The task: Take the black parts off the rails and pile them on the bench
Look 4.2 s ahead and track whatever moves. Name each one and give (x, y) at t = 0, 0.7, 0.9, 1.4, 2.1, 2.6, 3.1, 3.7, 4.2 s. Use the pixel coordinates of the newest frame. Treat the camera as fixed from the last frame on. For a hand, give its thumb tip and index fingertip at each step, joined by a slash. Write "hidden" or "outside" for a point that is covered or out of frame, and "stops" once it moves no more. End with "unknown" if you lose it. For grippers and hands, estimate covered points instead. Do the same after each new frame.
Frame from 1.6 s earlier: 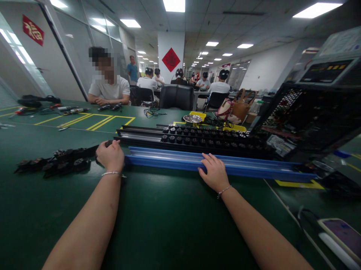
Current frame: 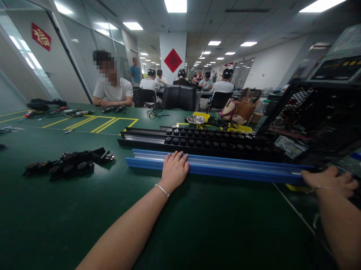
small black plastic part: (312, 170) (309, 168) (304, 168) (294, 166) (270, 162) (259, 163) (243, 162) stops
right hand: (300, 165)/(332, 167) (298, 170)/(304, 168) (295, 170)/(300, 168) (286, 166)/(293, 166) (265, 162)/(271, 164) (252, 162)/(260, 162) (236, 162)/(242, 164) stops

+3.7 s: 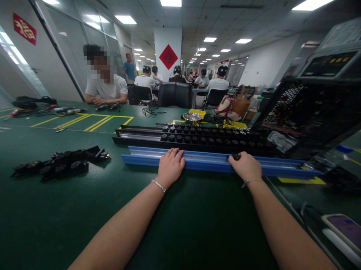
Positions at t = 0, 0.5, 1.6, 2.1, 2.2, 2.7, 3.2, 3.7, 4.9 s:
small black plastic part: (236, 157) (236, 156) (233, 156) (232, 157) (229, 157) (227, 157) (224, 157) (221, 157) (213, 156)
right hand: (230, 156)/(236, 159) (230, 156)/(235, 159) (227, 156)/(232, 159) (225, 156)/(231, 158) (222, 156)/(228, 159) (221, 156)/(226, 158) (219, 157)/(222, 158) (217, 157)/(220, 159) (210, 159)/(215, 152)

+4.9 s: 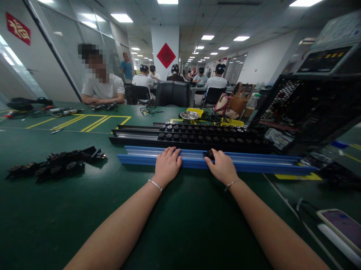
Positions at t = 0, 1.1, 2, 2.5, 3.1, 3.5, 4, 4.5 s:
small black plastic part: (210, 154) (202, 154) (191, 154) (187, 153) (184, 153) (181, 152) stops
right hand: (207, 157)/(211, 150) (199, 156)/(201, 152) (191, 159)/(194, 153) (190, 159)/(190, 155) (189, 161)/(187, 154) (190, 165)/(187, 156) (188, 166)/(189, 159) (188, 165)/(189, 159)

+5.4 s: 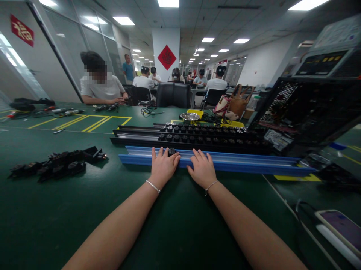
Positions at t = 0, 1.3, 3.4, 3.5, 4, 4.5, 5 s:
small black plastic part: (172, 151) (165, 151) (147, 148) (146, 148) (138, 147) (133, 147) (127, 146)
left hand: (180, 158)/(179, 153) (171, 154)/(170, 155) (150, 148)/(153, 153) (148, 148)/(152, 153) (140, 147)/(145, 151) (135, 147)/(141, 150) (129, 146)/(135, 148)

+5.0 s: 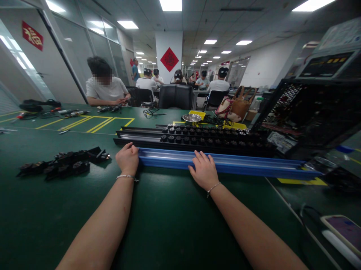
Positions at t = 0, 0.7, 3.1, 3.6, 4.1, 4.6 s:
long blue rail: (212, 163) (212, 163) (211, 161) (215, 155) (205, 133) (192, 132)
left hand: (132, 147)/(138, 149) (129, 146)/(136, 149) (103, 147)/(103, 144) (119, 152)/(119, 148) (142, 148)/(144, 145) (184, 150)/(183, 143)
right hand: (190, 166)/(191, 162) (190, 166)/(191, 162) (206, 165)/(210, 164) (218, 162)/(219, 163) (213, 140)/(214, 139) (196, 137)/(197, 134)

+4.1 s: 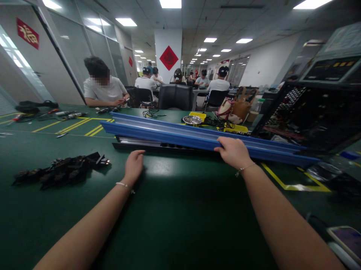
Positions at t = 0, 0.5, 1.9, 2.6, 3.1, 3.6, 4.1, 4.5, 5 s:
long blue rail: (208, 140) (194, 138) (202, 148) stops
long black rail: (196, 151) (195, 152) (211, 164) (215, 166) stops
small black plastic part: hidden hidden (180, 158) (182, 159) (181, 159) (179, 159) (177, 158) (173, 157) (173, 157)
left hand: (142, 155)/(144, 151) (185, 155)/(184, 148) (203, 169)/(204, 166) (199, 169)/(201, 162) (193, 167)/(186, 153) (191, 168)/(182, 155) (188, 167)/(182, 156) (183, 167)/(178, 156) (183, 165)/(179, 156)
right hand: (216, 147)/(217, 146) (198, 143)/(198, 140) (200, 152)/(198, 149) (207, 161)/(205, 156) (204, 164)/(202, 156) (203, 165)/(202, 155) (196, 169)/(191, 158) (193, 166)/(190, 155) (193, 164)/(193, 153)

